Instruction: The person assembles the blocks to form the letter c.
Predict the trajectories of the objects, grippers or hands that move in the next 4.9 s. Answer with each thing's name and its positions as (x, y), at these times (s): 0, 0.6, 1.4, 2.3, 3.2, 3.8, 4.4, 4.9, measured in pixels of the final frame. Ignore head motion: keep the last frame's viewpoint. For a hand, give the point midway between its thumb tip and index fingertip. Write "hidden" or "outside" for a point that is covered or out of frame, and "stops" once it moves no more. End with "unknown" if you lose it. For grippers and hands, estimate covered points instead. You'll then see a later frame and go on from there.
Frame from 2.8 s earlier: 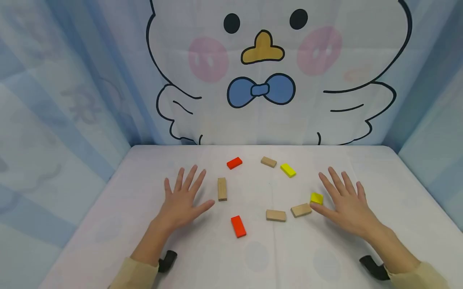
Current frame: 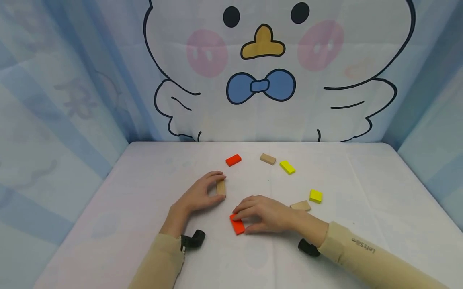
plain wooden block: (221, 188) (230, 187) (236, 184) stops
red block: (237, 225) (242, 216) (246, 208) (245, 203) stops
left hand: (227, 186) (235, 186) (237, 180) stops
right hand: (240, 225) (245, 215) (249, 210) (249, 206) (248, 205) (248, 205) (252, 203) (267, 206)

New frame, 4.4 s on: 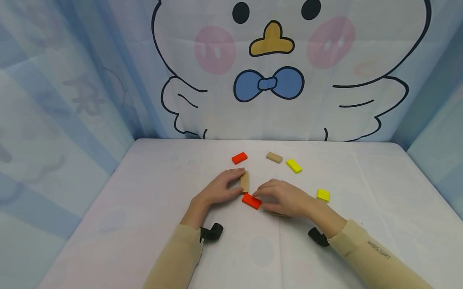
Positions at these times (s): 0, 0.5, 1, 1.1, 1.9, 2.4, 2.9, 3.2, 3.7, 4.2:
plain wooden block: hidden (282, 211) (281, 212) (281, 212) (271, 210) stops
right hand: (258, 202) (274, 205) (283, 212) (283, 212) (272, 211) unknown

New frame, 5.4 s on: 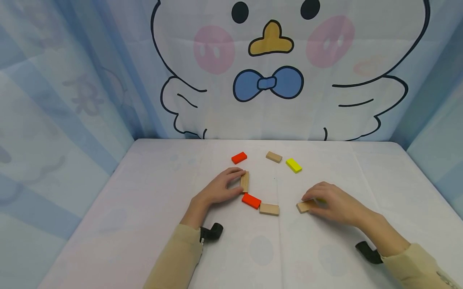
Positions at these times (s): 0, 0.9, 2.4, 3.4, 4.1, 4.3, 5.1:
plain wooden block: (306, 206) (294, 207) (289, 208) stops
right hand: (306, 206) (294, 206) (289, 207) (292, 205) (306, 190) (309, 189) (321, 196)

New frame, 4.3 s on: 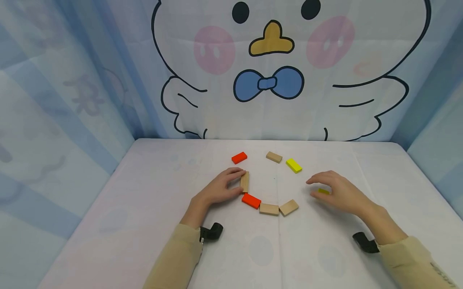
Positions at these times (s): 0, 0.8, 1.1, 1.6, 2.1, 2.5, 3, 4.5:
square yellow block: (323, 192) (322, 195) (319, 195) (307, 196) (301, 197) stops
right hand: (310, 190) (321, 196) (318, 196) (306, 197) (300, 198) (299, 198) (297, 198) (274, 165)

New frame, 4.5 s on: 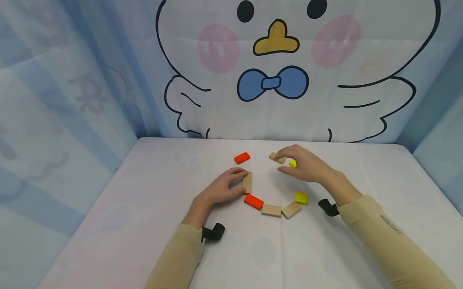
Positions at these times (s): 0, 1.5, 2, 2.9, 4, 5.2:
red block: (242, 158) (242, 158) (242, 159) (246, 161) (252, 166) (252, 166)
right hand: (277, 165) (244, 159) (245, 158) (249, 159) (254, 165) (270, 153)

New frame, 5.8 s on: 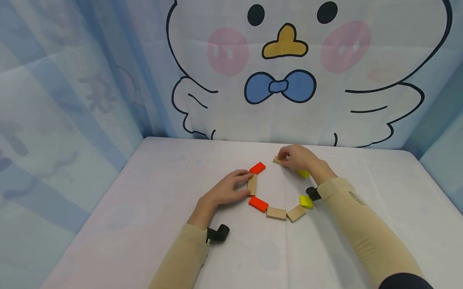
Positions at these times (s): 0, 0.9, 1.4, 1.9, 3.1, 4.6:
plain wooden block: (281, 161) (273, 164) stops
right hand: (280, 162) (271, 165) (270, 165) (273, 163) (299, 167) (294, 169)

